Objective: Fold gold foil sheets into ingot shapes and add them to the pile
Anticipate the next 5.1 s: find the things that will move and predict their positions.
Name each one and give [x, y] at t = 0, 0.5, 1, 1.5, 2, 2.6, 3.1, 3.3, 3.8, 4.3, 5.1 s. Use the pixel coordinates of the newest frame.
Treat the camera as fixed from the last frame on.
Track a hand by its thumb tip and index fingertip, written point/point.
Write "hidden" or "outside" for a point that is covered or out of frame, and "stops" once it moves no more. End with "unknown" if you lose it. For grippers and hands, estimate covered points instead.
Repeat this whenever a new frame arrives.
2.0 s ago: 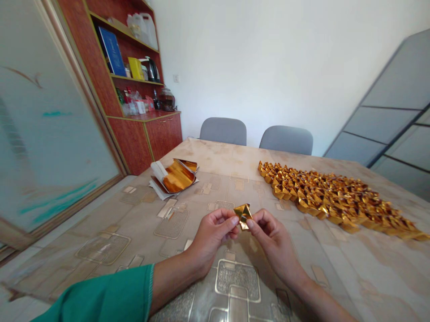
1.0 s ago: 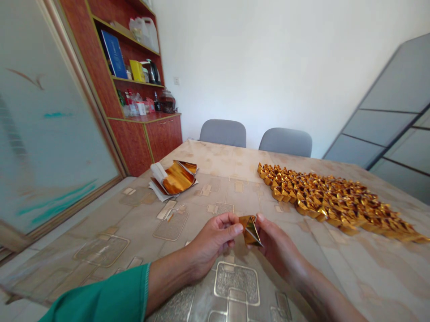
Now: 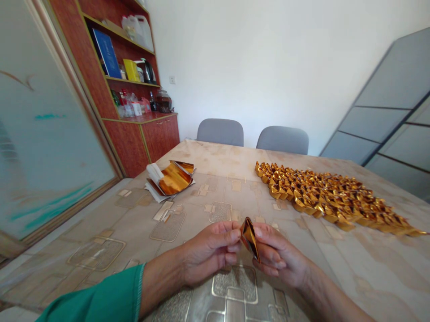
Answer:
folded gold foil ingot: [249, 237] [245, 240] [243, 236] [244, 236] [240, 235] [239, 237] [239, 235] [243, 216] [238, 237] stops
left hand: [243, 236]/[241, 238] [241, 235]/[236, 237] [243, 233]/[242, 231] [240, 232]/[239, 225] [242, 228]/[236, 224] [245, 237]/[238, 226] [240, 231]/[238, 223] [235, 221]/[236, 213] [244, 238]/[243, 226] [240, 229]/[238, 223] [239, 225]/[239, 227]
right hand: [254, 229]/[250, 241] [253, 230]/[251, 243] [252, 230]/[248, 239] [249, 227]/[246, 238] [247, 229]/[249, 242] [246, 229]/[244, 239] [247, 230]/[243, 231] [251, 228]/[246, 222] [246, 229]/[238, 233] [246, 234]/[241, 241] [243, 230]/[236, 234]

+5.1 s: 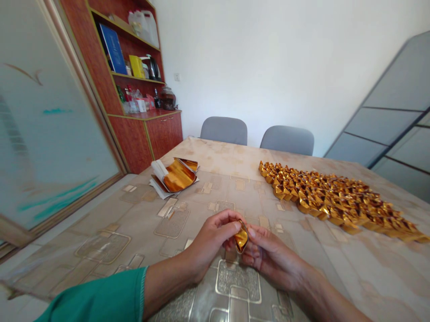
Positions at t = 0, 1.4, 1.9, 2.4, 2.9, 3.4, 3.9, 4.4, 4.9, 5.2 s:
folded gold foil ingot: [241, 237] [246, 223] [245, 224] [248, 215] [242, 218] [244, 216] [243, 215] [244, 213] [242, 213] [241, 210]
left hand: [244, 225]/[244, 226] [240, 225]/[241, 213] [243, 227]/[241, 217] [242, 222]/[243, 215] [237, 212]/[245, 223] [247, 222]/[247, 215] [241, 217]/[235, 210] [247, 223]/[239, 211] [246, 222]/[238, 212] [245, 219]/[237, 210]
right hand: [248, 230]/[241, 234] [259, 216]/[254, 220] [256, 219]/[251, 225] [255, 220]/[250, 211] [248, 229]/[245, 216] [249, 226]/[247, 223] [246, 228]/[249, 233] [250, 222]/[255, 231] [248, 217]/[250, 226] [245, 214]/[250, 219]

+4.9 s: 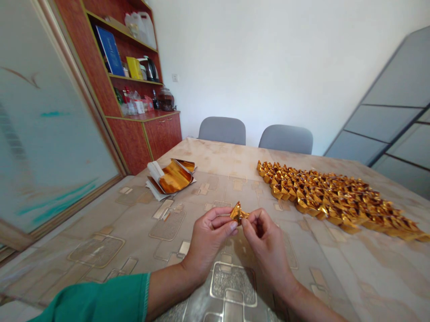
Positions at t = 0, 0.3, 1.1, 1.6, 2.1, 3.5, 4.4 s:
left hand: [242, 223]/[234, 213] [240, 220]/[233, 211] [238, 220]/[233, 211] [238, 220]/[232, 210] [235, 215]/[234, 206] [236, 218]/[235, 208] [233, 218]/[228, 213]
right hand: [243, 218]/[246, 228] [241, 215]/[245, 220] [242, 216]/[247, 226] [239, 215]/[246, 214] [240, 216]/[240, 219] [237, 222]/[241, 222] [245, 214]/[245, 223]

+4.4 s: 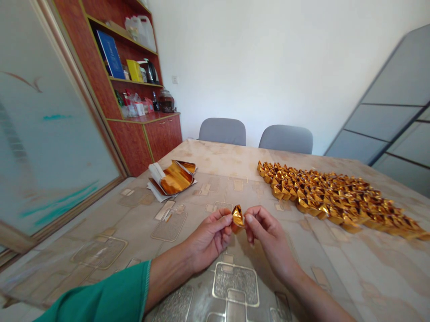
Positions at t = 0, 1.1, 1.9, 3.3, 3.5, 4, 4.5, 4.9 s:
folded gold foil ingot: [238, 217] [242, 230] [244, 231] [398, 244] [341, 229] [295, 205] stops
left hand: [234, 218]/[229, 213] [238, 228]/[235, 223] [239, 226]/[240, 220] [235, 224]/[233, 220] [237, 226]/[234, 222] [235, 226]/[233, 222] stops
right hand: [246, 215]/[246, 223] [239, 228]/[239, 227] [242, 221]/[241, 225] [388, 243]/[394, 247] [341, 234]/[343, 231] [292, 205]/[300, 203] [292, 202]/[302, 205] [292, 198]/[302, 202]

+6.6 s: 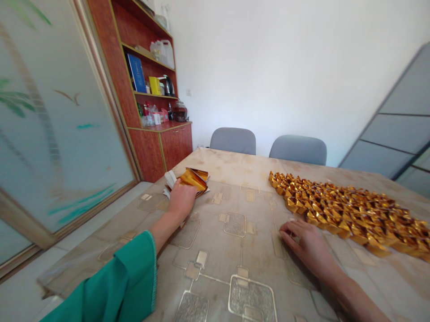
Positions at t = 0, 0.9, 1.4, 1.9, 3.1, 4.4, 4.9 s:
gold foil sheet: [191, 181] [209, 182] [259, 237] [265, 238] [258, 241] [256, 236] [257, 234]
left hand: [195, 191]/[195, 198] [213, 194]/[220, 191] [261, 266]/[262, 260] [262, 268]/[262, 259] [238, 246]/[238, 241] [238, 241]/[246, 240] [249, 257]/[260, 252]
right hand: [282, 230]/[281, 238] [276, 230]/[271, 236] [274, 232]/[261, 222] [271, 235]/[265, 232] [277, 244]/[278, 257] [271, 240]/[278, 245] [266, 249]/[259, 248]

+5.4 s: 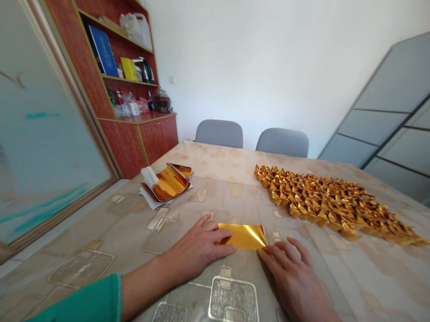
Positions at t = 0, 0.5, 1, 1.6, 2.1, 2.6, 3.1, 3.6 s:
left hand: [225, 251]/[237, 251] [212, 253]/[224, 254] [220, 247]/[221, 252] [221, 260]/[221, 259] [216, 251]/[211, 254] [217, 248]/[210, 253] [215, 249]/[210, 251] [218, 246]/[223, 241]
right hand: [275, 261]/[256, 254] [263, 258]/[251, 252] [266, 256]/[261, 261] [234, 255]/[231, 258] [236, 250]/[239, 261] [235, 247]/[239, 260] [236, 250]/[238, 258] [232, 250]/[229, 250]

